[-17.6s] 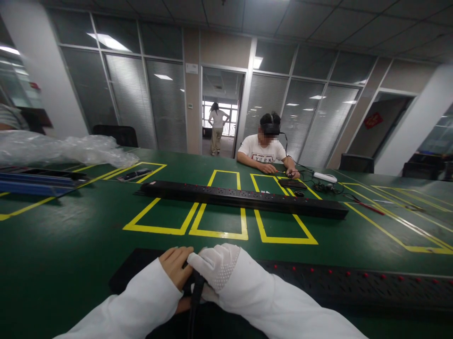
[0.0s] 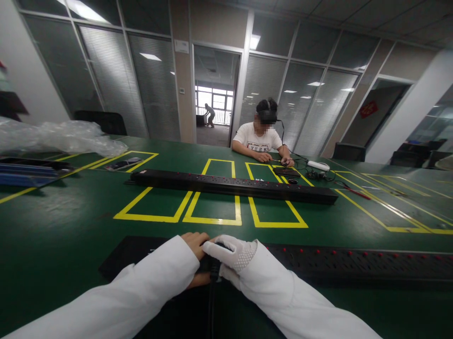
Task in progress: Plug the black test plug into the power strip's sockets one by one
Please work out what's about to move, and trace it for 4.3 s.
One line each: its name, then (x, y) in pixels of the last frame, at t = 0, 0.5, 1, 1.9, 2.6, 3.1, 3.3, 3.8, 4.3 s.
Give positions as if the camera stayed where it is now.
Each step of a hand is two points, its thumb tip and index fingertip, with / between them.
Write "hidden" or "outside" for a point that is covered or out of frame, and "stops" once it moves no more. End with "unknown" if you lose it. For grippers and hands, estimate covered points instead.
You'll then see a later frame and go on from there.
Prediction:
black test plug with cable: hidden (215, 262) (215, 263) (214, 263) (217, 263) (242, 222) (248, 228) (240, 249) (237, 250)
left hand: (206, 257)/(215, 243) (209, 262)/(217, 241) (207, 263)/(214, 244) (208, 261)/(216, 241) (208, 254)/(215, 244) (213, 274)/(224, 235) (217, 276)/(223, 234) (233, 276)/(232, 241) (228, 274)/(228, 239)

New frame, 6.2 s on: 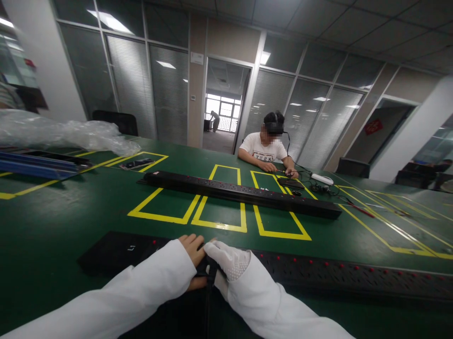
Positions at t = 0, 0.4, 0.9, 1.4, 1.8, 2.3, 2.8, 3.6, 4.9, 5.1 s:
left hand: (202, 274)/(214, 240) (201, 271)/(213, 237) (201, 275)/(213, 239) (202, 274)/(211, 240) (203, 274)/(212, 240) (202, 260)/(212, 241) (200, 266)/(211, 240) (206, 275)/(211, 242) stops
right hand: (213, 268)/(205, 246) (209, 267)/(204, 245) (208, 269)/(203, 243) (212, 255)/(206, 249) (207, 270)/(206, 246) (205, 284)/(206, 244) (204, 282)/(205, 244) (207, 268)/(206, 248) (210, 268)/(203, 246) (213, 267)/(205, 245)

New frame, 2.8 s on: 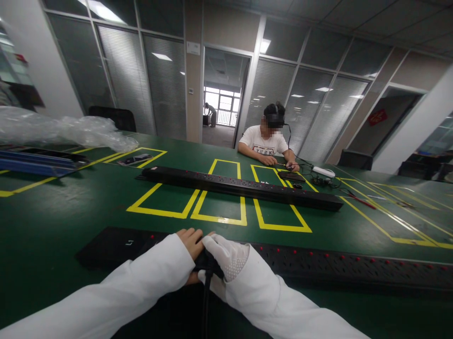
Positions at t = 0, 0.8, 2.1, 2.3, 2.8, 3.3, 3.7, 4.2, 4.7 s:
black test plug with cable: (208, 261) (210, 254) (210, 258) (210, 257) (212, 252) (209, 257) (212, 251) (215, 246) (218, 242)
left hand: (200, 259)/(210, 234) (205, 268)/(210, 236) (206, 268)/(210, 234) (206, 267)/(209, 236) (205, 268)/(202, 243) (202, 252)/(201, 244) (207, 261)/(206, 239) (206, 267)/(203, 243) (205, 269)/(208, 241)
right hand: (203, 275)/(203, 238) (206, 262)/(204, 241) (209, 261)/(201, 240) (211, 261)/(202, 238) (210, 258)/(203, 236) (211, 261)/(201, 240) (213, 256)/(203, 235) unknown

